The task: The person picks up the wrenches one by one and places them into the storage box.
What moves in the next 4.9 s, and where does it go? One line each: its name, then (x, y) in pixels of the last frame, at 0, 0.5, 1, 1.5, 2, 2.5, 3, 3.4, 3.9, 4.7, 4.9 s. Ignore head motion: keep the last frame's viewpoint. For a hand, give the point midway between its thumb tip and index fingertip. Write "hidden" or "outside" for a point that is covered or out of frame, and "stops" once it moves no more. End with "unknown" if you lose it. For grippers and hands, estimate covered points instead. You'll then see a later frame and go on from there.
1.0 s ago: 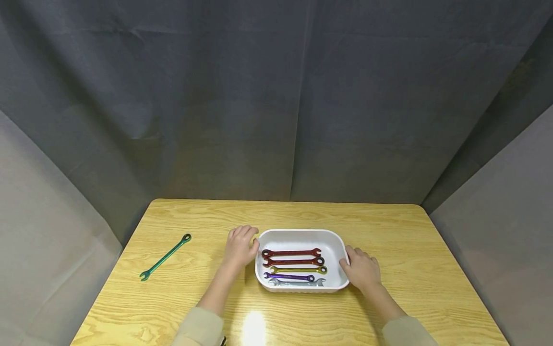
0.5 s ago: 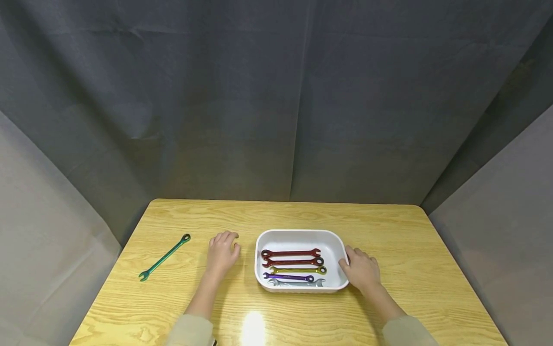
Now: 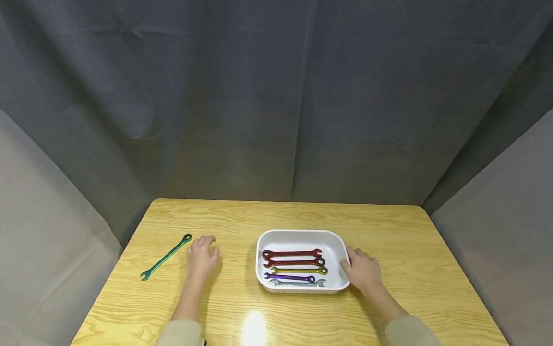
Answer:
left hand: (226, 242) (209, 248) (192, 249) (187, 247) (185, 247) (185, 249) (185, 250) (186, 251) (189, 254) (193, 255) (198, 254)

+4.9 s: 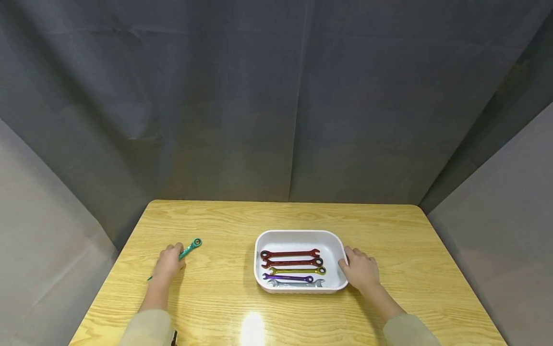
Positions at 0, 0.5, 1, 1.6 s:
green ratchet wrench: (175, 259) (188, 253) (207, 246) (226, 243)
left hand: (195, 255) (209, 248) (226, 243) (244, 241)

